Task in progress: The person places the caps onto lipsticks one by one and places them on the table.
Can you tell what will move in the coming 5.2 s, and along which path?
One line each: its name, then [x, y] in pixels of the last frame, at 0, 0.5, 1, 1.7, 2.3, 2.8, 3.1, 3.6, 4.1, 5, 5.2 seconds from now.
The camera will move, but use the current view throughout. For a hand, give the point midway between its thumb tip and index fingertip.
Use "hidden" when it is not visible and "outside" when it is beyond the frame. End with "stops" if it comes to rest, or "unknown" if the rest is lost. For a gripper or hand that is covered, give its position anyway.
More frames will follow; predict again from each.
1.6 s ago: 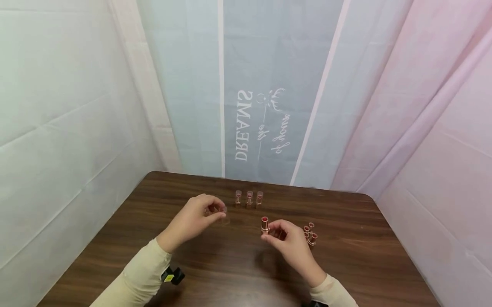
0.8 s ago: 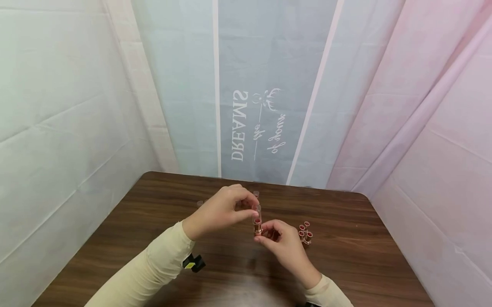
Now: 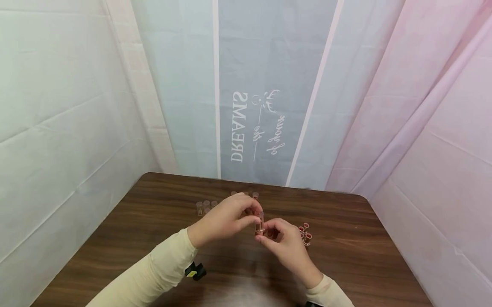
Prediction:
rose-gold lipstick: [260, 229] [263, 224] [267, 218] [268, 206] [265, 201] stops
clear lipstick cap: [259, 220] [263, 216] [269, 212] [269, 202] [266, 196] stops
left hand: [265, 222] [261, 221] [235, 224] [212, 212] [200, 203] [198, 203] [199, 203] [199, 203] [201, 202] stops
right hand: [262, 237] [264, 234] [268, 229] [269, 217] [267, 208] [267, 209] [267, 206] [285, 191] [305, 204] [316, 200] [317, 201]

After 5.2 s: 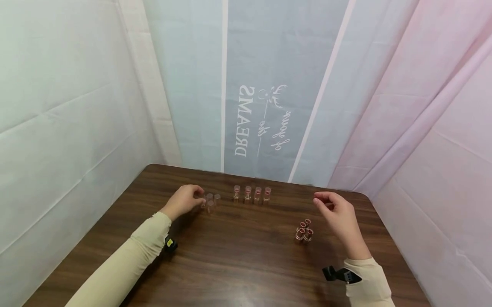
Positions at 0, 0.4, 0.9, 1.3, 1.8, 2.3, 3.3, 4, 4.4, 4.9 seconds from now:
rose-gold lipstick: [309, 235] [309, 235] [309, 235] [309, 235] [309, 236] [313, 231] [276, 194] [256, 209] [254, 211] [253, 214]
clear lipstick cap: [203, 202] [203, 202] [203, 202] [202, 201] [201, 196] [209, 198] [215, 210] [223, 209] [236, 199] [254, 202]
left hand: [207, 198] [206, 199] [206, 200] [206, 200] [204, 193] [211, 192] [220, 208] [227, 206] [239, 195] [258, 196]
right hand: [320, 198] [320, 200] [326, 216] [316, 240] [313, 245] [319, 240] [280, 206] [258, 220] [257, 222] [256, 223]

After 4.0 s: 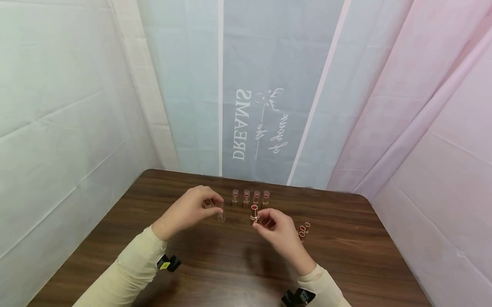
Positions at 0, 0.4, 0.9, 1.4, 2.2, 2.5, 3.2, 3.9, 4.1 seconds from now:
rose-gold lipstick: [254, 213] [252, 216] [251, 218] [253, 219] [258, 212] [258, 212] [240, 203] [234, 209] [235, 209]
clear lipstick cap: [221, 214] [232, 204] [251, 207] [254, 213] [259, 204] [258, 206] [241, 197] [234, 204] [235, 204]
left hand: [226, 211] [237, 200] [256, 200] [260, 210] [247, 208] [228, 214] [212, 208] stops
right hand: [257, 224] [256, 226] [255, 228] [256, 226] [259, 221] [260, 220] [242, 209] [237, 217] [237, 217]

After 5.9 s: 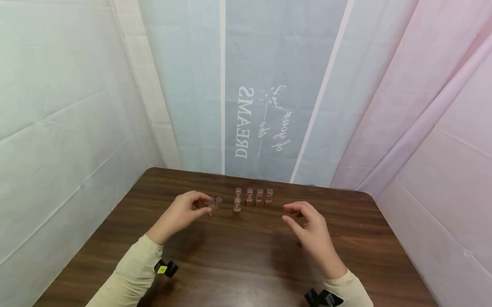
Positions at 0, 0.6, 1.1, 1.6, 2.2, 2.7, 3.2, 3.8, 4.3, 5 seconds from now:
rose-gold lipstick: [311, 225] [311, 225] [311, 225] [311, 225] [311, 225] [309, 200] [268, 218] [260, 225] stops
clear lipstick cap: [211, 210] [211, 210] [211, 210] [211, 210] [214, 211] [212, 211] [213, 212] [224, 202] [256, 211] [261, 221]
left hand: [214, 208] [214, 208] [215, 210] [214, 211] [216, 210] [215, 211] [215, 211] [227, 198] [259, 208] [265, 221]
right hand: [288, 215] [310, 206] [322, 212] [316, 231] [313, 233] [310, 209] [269, 228] [262, 234] stops

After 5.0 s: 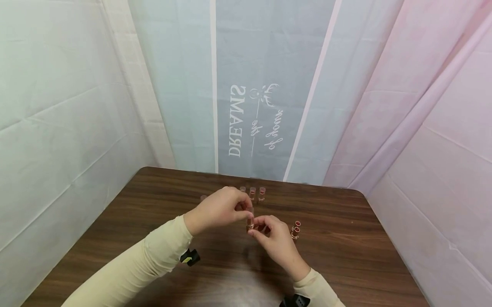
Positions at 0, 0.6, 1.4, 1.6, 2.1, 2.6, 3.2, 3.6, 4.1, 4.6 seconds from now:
rose-gold lipstick: [251, 224] [249, 225] [249, 208] [244, 203] stops
clear lipstick cap: [251, 217] [250, 218] [251, 203] [246, 198] [242, 200] stops
left hand: [255, 217] [253, 218] [220, 213] [216, 209] [211, 205] [210, 204] stops
right hand: [253, 231] [251, 231] [249, 217] [247, 210] [244, 211] [244, 212] [245, 210] [256, 201] [273, 211] [279, 210]

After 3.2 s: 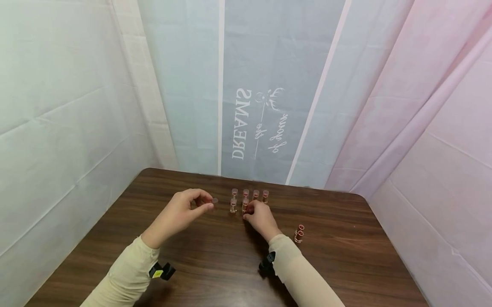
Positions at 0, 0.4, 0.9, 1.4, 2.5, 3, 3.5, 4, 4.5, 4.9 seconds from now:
rose-gold lipstick: [299, 237] [299, 237] [299, 237] [299, 237] [299, 237] [299, 237] [299, 237] [299, 238] [301, 238] [296, 221]
right hand: [249, 213] [261, 204] [278, 214] [285, 213] [296, 210] [304, 211] [308, 229] [301, 246] [304, 245] [297, 229]

